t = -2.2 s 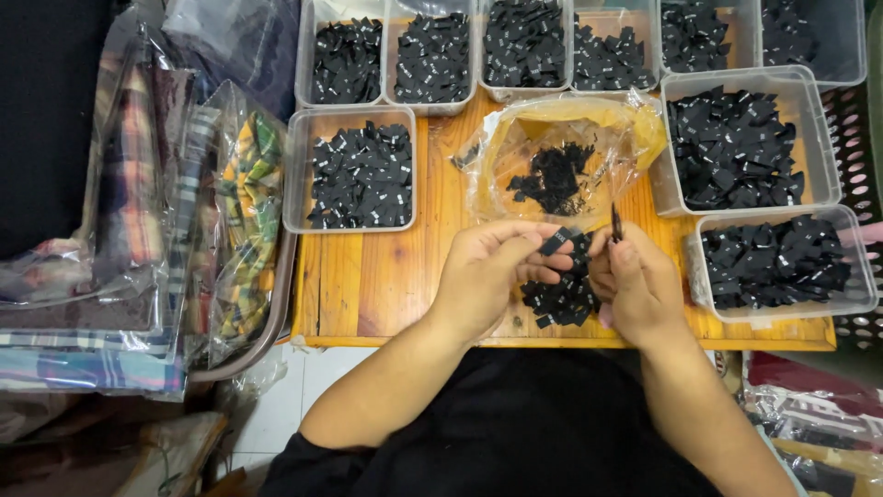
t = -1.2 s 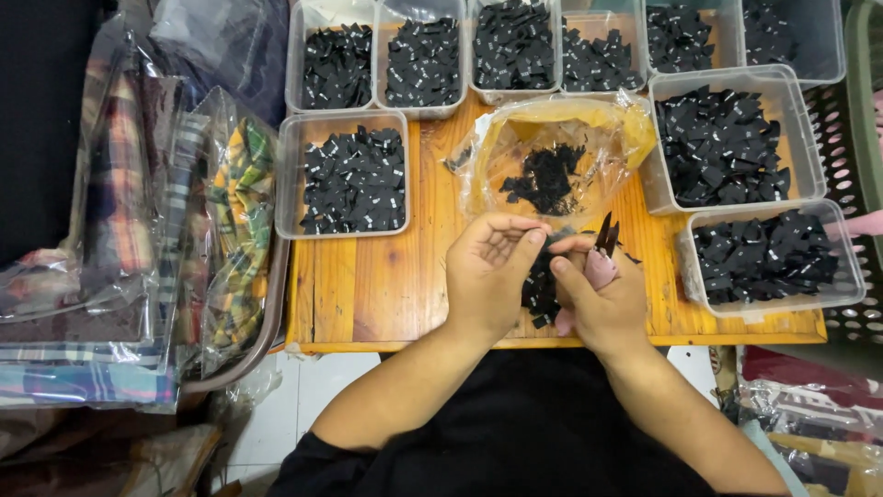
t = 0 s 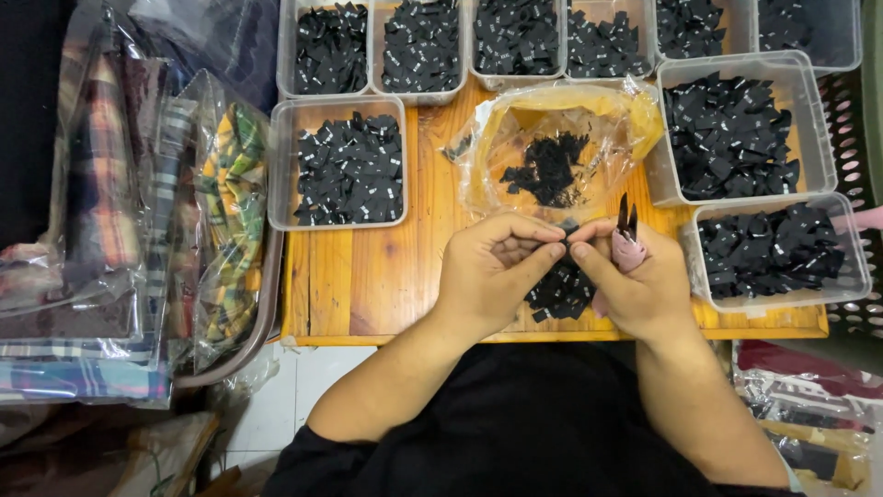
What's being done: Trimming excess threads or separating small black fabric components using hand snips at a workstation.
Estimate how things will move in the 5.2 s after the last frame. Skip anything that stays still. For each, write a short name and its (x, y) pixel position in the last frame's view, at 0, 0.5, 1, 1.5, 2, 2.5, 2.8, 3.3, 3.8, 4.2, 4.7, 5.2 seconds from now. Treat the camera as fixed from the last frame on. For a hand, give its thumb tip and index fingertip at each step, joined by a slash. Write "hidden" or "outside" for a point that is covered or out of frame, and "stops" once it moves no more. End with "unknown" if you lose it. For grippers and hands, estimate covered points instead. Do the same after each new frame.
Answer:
pink-handled thread snips: (626, 244) (582, 270) (573, 264) (568, 234) (574, 214) (570, 236) (569, 237) (563, 232) (612, 217) (643, 237) (629, 298) (619, 243)
small black fabric label: (568, 231) (554, 242) (558, 241) (556, 216) (548, 198) (557, 218) (556, 219) (551, 217) (520, 221) hidden hidden hidden
left hand: (561, 246)/(559, 234) (546, 241)/(529, 203) (552, 245)/(525, 202) (546, 214)/(519, 181) (543, 202)/(519, 171) (550, 222)/(525, 183) (548, 223)/(523, 184) (542, 221)/(517, 185) (494, 223)/(497, 187) (381, 203)/(368, 179) (447, 221)/(447, 215) (520, 257)/(524, 245)
right hand: (578, 249)/(577, 236) (588, 264)/(570, 278) (578, 263)/(567, 275) (572, 234)/(567, 250) (588, 208)/(580, 248) (577, 234)/(570, 254) (577, 237)/(568, 257) (570, 231)/(566, 258) (626, 209)/(596, 241) (616, 238)/(616, 239) (615, 309)/(623, 306) (620, 252)/(627, 237)

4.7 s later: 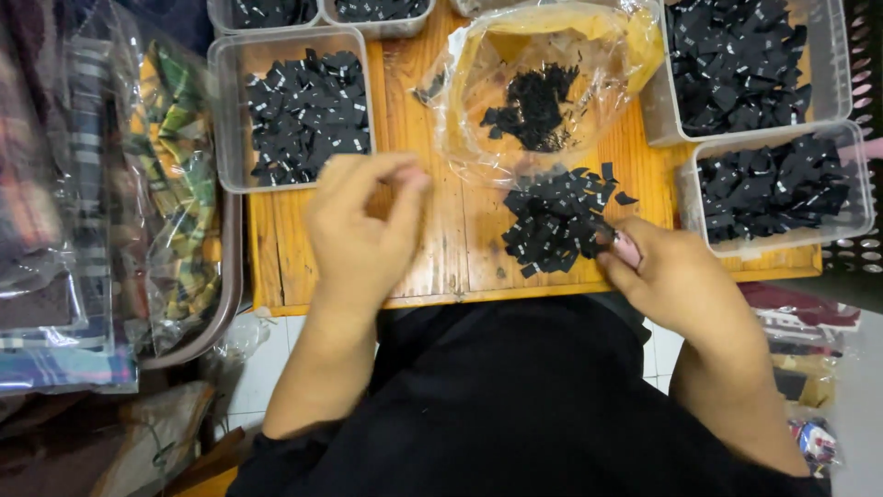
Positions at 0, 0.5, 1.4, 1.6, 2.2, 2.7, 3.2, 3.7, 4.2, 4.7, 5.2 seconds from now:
pink-handled thread snips: (622, 246) (611, 187) (645, 205) (646, 212) (643, 207) (612, 203) (582, 220) (582, 220) (573, 212) (605, 193) (624, 206)
small black fabric label: hidden hidden (583, 207) (572, 197) (578, 199) (566, 186) (558, 191) (561, 195) (555, 181) (544, 172) (553, 181)
left hand: (420, 172)/(419, 164) (504, 209)/(509, 195) (587, 211)/(585, 187) (580, 203)/(582, 180) (577, 197)/(575, 185) (554, 182)/(560, 176) (547, 187)/(554, 189) (552, 192)/(556, 191) (549, 180)/(554, 180) (552, 178)/(544, 161) (552, 182)/(547, 147)
right hand: (607, 258)/(615, 255) (612, 197)/(620, 179) (595, 215)/(585, 208) (593, 228)/(587, 208) (586, 214)/(587, 200) (613, 204)/(577, 195) (587, 227)/(578, 228) (586, 226)/(578, 230) (581, 209)/(571, 217) (611, 202)/(573, 209) (570, 210)/(568, 195)

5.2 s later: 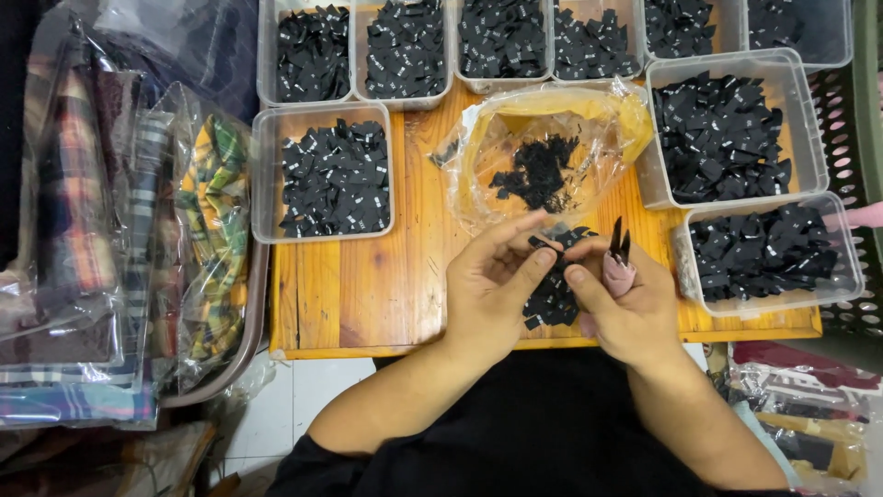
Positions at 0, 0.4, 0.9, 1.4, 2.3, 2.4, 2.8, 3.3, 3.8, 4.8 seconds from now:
pink-handled thread snips: (618, 269) (618, 264) (622, 275) (610, 281) (581, 287) (581, 287) (575, 279) (561, 232) (561, 225) (557, 232)
small black fabric label: (552, 244) (564, 254) (568, 264) (560, 263) (557, 267) (557, 267) (554, 260) (546, 213) (544, 210) (544, 220)
left hand: (551, 247)/(546, 216) (557, 254)/(553, 244) (565, 268)/(566, 247) (550, 266)/(557, 257) (552, 269)/(555, 261) (549, 269)/(553, 261) (550, 261)/(550, 256) (542, 214)/(545, 209) (538, 211)/(540, 205) (542, 222)/(546, 216)
right hand: (568, 270)/(567, 257) (570, 265)/(570, 251) (574, 270)/(574, 262) (609, 279)/(573, 274) (590, 288)/(575, 302) (588, 288)/(575, 298) (583, 281)/(571, 294) (568, 233)/(564, 259) (565, 226)/(567, 257) (563, 235)/(564, 260)

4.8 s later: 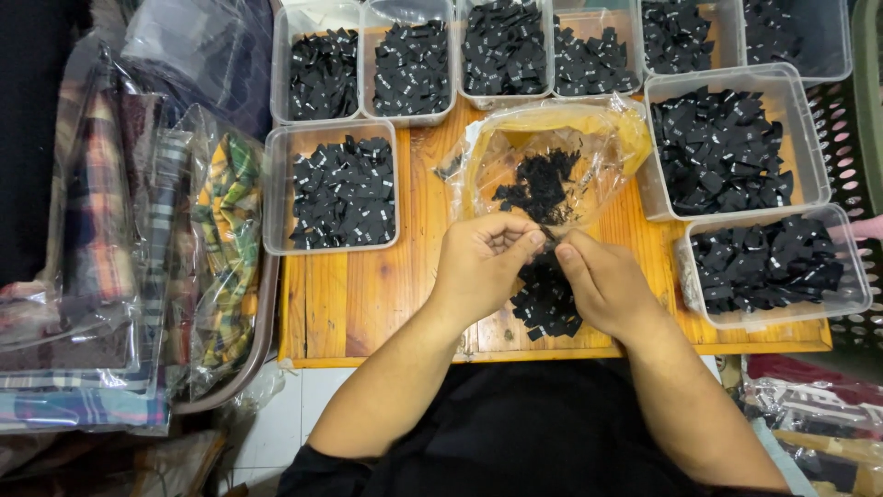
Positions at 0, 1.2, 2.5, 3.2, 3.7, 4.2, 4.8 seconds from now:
pink-handled thread snips: (557, 243) (623, 239) (614, 258) (639, 258) (609, 252) (618, 251) (646, 270)
small black fabric label: (544, 232) (501, 235) (472, 75) hidden hidden hidden hidden
left hand: (541, 234)/(545, 228) (490, 238)/(503, 227) (468, 83)/(472, 72) (460, 84)/(469, 64) (527, 203)/(540, 197) (517, 201)/(527, 201) (571, 241)/(575, 225)
right hand: (564, 246)/(565, 271) (633, 239)/(623, 275) (575, 257)/(570, 239) (616, 256)/(605, 251) (600, 254)/(597, 235) (601, 249)/(602, 241) (604, 243)/(619, 215)

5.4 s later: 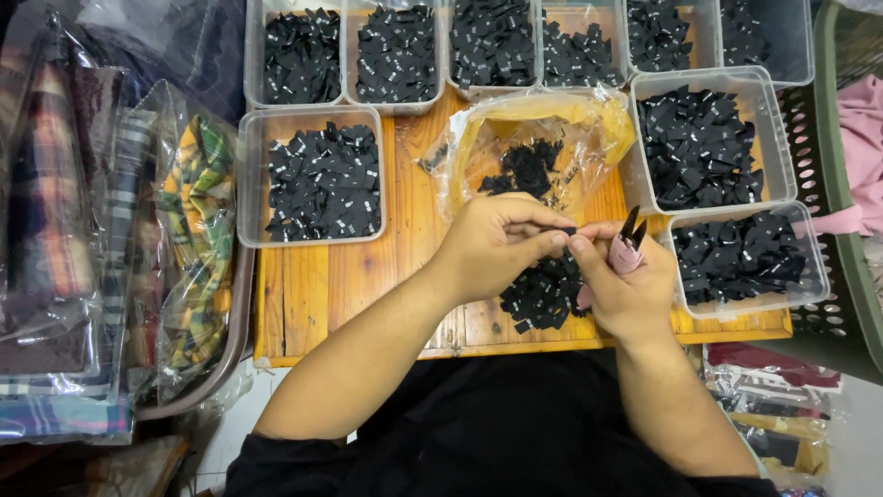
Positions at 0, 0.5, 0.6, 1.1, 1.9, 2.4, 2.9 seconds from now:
pink-handled thread snips: (625, 251) (583, 241) (578, 241) (566, 236) (563, 231) (569, 229) (561, 228)
small black fabric label: (571, 233) (551, 206) stops
left hand: (564, 234)/(571, 219) (545, 211)/(549, 200) stops
right hand: (575, 236)/(576, 231) (595, 245)/(559, 250) (585, 244)/(559, 259) (576, 244)/(560, 258) (570, 239)/(556, 250) (578, 233)/(554, 256) (572, 233)/(553, 248)

